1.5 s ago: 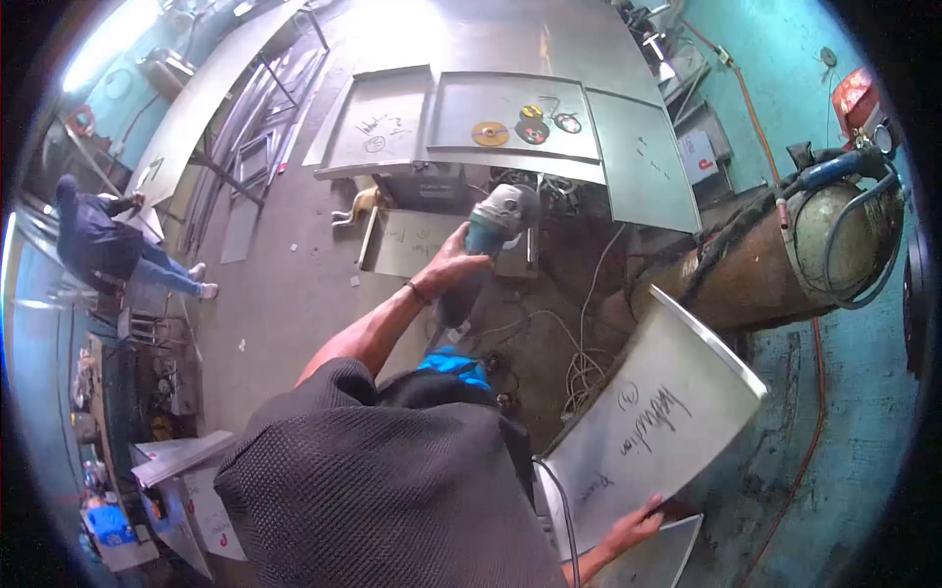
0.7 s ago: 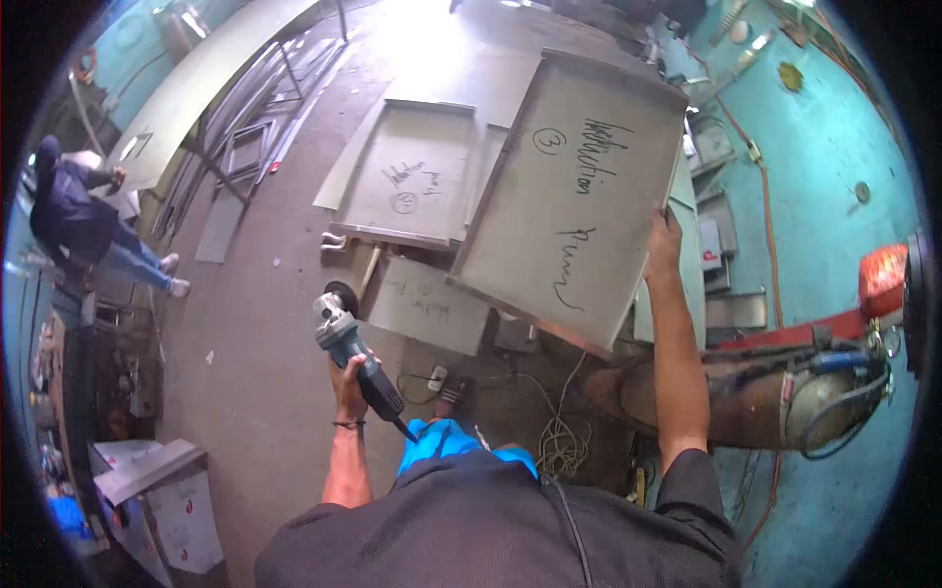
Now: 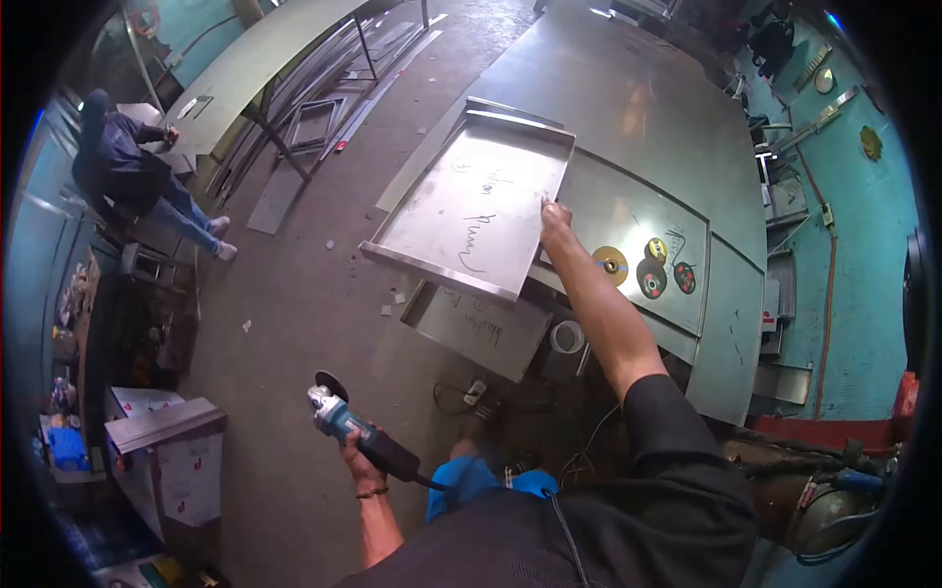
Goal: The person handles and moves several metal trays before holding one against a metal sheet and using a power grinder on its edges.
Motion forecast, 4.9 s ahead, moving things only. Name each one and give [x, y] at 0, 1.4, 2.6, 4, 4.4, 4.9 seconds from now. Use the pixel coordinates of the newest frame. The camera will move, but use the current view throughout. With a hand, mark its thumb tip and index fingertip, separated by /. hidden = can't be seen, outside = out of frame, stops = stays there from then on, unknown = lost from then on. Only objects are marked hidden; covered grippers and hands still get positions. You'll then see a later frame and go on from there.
blue angle grinder: [350, 429] [359, 407] [556, 564] [599, 584] outside outside
left hand: [357, 430]/[357, 422] [364, 415]/[370, 404] [538, 587]/[596, 539] [585, 586]/[615, 577] outside outside
right hand: [541, 193]/[538, 200] [466, 273]/[471, 257] outside outside outside outside

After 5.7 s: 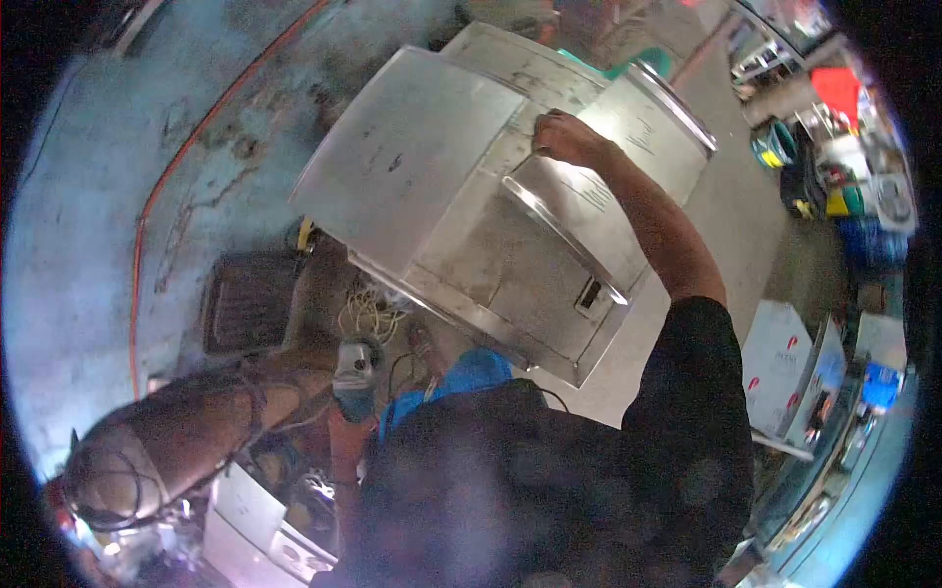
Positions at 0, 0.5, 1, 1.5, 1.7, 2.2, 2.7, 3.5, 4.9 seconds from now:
blue angle grinder: [355, 397] [359, 405] [354, 399] [358, 397] [358, 400] [359, 395] [360, 393] [362, 379] [332, 385]
left hand: [378, 428]/[351, 400] [379, 425]/[345, 403] [376, 418]/[345, 394] [378, 418]/[339, 396] [376, 420]/[340, 397] [374, 418]/[341, 393] [381, 415]/[338, 392] [383, 400]/[355, 377] [344, 408]/[321, 378]
right hand: [539, 151]/[538, 146] [540, 150]/[540, 146] [520, 198]/[531, 199] [532, 190]/[531, 197] [537, 198]/[542, 203] [542, 214]/[550, 219] [597, 164]/[591, 174] [635, 275]/[622, 289] [639, 246]/[625, 254]

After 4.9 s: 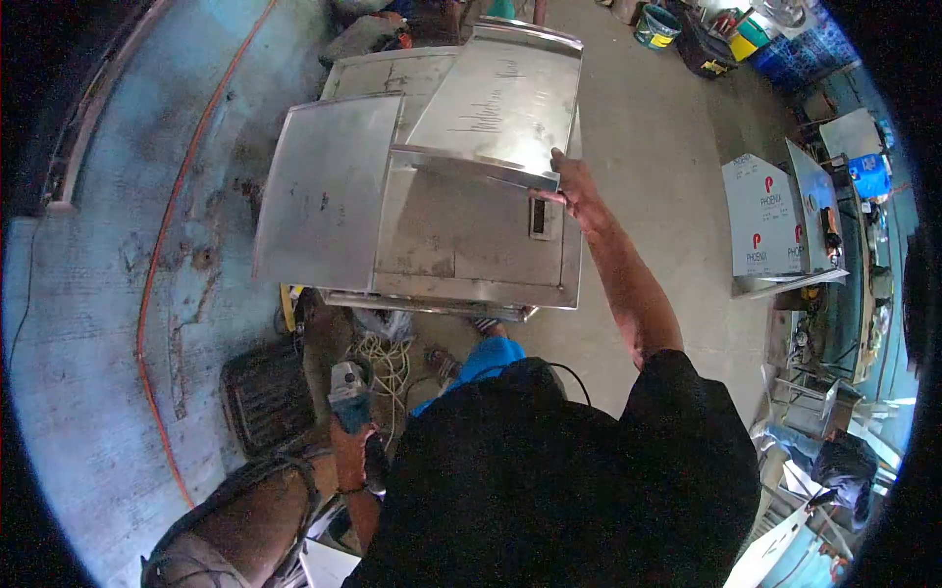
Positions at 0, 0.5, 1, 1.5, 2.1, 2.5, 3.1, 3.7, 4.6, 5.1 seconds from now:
blue angle grinder: [352, 412] [352, 419] [345, 426] [351, 425] [361, 425] [366, 422] [368, 419] [371, 420] [365, 422] [338, 440]
steel tray labeled Induction Panel: [500, 106] [464, 150] [453, 170] [437, 178] [441, 179] [440, 176] [444, 173] [445, 169] [442, 163] [419, 148]
left hand: [370, 427]/[340, 411] [367, 434]/[339, 423] [367, 439]/[338, 424] [375, 446]/[353, 436] [383, 436]/[353, 422] [387, 436]/[361, 426] [390, 434]/[358, 422] [394, 433]/[362, 419] [384, 438]/[352, 430] [358, 453]/[340, 442]
right hand: [550, 153]/[547, 169] [484, 209]/[482, 240] [443, 248]/[434, 269] [471, 252]/[461, 245] [469, 247]/[460, 242] [469, 250]/[460, 241] [493, 224]/[485, 214] [500, 214]/[495, 206] [488, 189]/[478, 196] [469, 128]/[487, 139]

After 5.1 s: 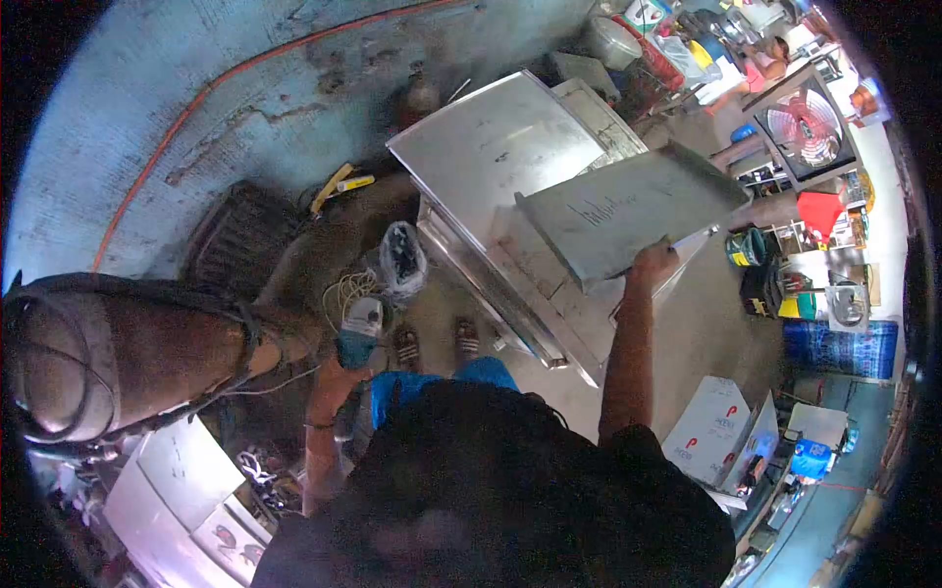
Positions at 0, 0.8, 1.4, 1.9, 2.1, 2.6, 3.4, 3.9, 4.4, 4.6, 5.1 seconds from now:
blue angle grinder: [356, 345] [363, 325] [376, 325] [385, 327] [386, 327] [384, 326] [471, 283] [511, 242] [518, 238] [507, 228] [523, 238]
steel tray labeled Induction Panel: [630, 210] [612, 234] [614, 241] [619, 236] [621, 236] [636, 239] [605, 242] stops
left hand: [373, 374]/[350, 348] [378, 353]/[347, 334] [389, 352]/[358, 322] [397, 355]/[373, 329] [398, 357]/[374, 326] [394, 355]/[370, 331] [500, 322]/[448, 247] [532, 278]/[497, 223] [539, 272]/[504, 213] [528, 262]/[489, 199] [544, 276]/[510, 220]
right hand: [665, 232]/[658, 244] [682, 251]/[683, 245] [678, 282]/[667, 252] [675, 280]/[678, 250] [667, 279]/[673, 258] [670, 264]/[685, 259] [657, 275]/[667, 279] stops

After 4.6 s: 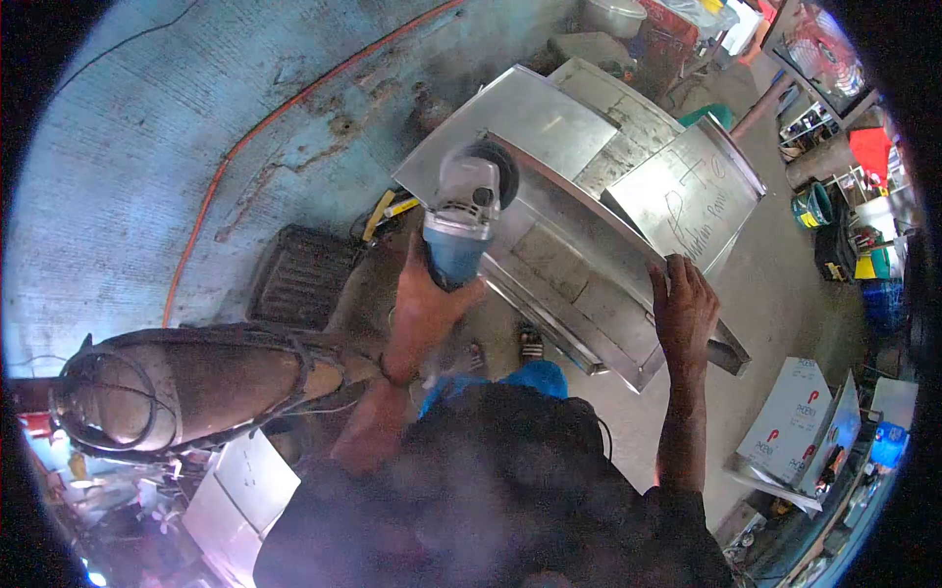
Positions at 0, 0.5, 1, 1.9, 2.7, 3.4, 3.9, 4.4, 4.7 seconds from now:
blue angle grinder: [456, 250] [480, 256] [481, 247] [481, 242] [440, 231] [448, 211] [475, 223] [492, 233] [492, 237]
left hand: [482, 282]/[438, 225] [502, 293]/[471, 238] [506, 280]/[477, 228] [501, 275]/[473, 228] [460, 267]/[416, 214] [466, 244]/[412, 190] [490, 257]/[434, 198] [504, 264]/[454, 203] [513, 268]/[467, 206]

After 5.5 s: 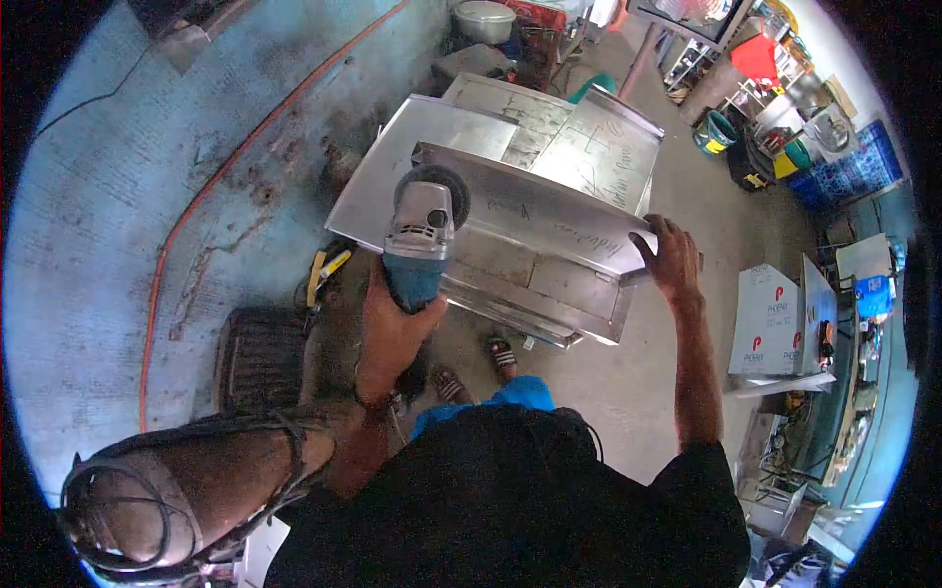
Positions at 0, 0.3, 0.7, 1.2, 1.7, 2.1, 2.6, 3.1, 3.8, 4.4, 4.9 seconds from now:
blue angle grinder: [414, 273] [425, 271] [453, 252] [459, 245] [503, 247] [500, 247] [543, 263] [581, 274] [630, 287] [652, 304] [665, 308]
steel tray labeled Induction Panel: [537, 215] [538, 217] [554, 223] [562, 232] [565, 229] [565, 229] [569, 230] [583, 229] [588, 230] [595, 230] [599, 232]
left hand: [442, 298]/[401, 252] [456, 298]/[410, 252] [480, 276]/[427, 239] [483, 269]/[422, 227] [528, 276]/[478, 233] [522, 272]/[472, 227] [560, 288]/[518, 236] [595, 300]/[559, 250] [639, 313]/[616, 261] [654, 330]/[632, 281] [667, 332]/[646, 279]
right hand: [636, 237]/[651, 220] [659, 256]/[673, 243] [712, 274]/[681, 243] [720, 280]/[672, 251] [718, 280]/[670, 253] [718, 279]/[670, 253] [716, 278]/[668, 252] [719, 272]/[667, 249] [712, 273]/[663, 248] stops

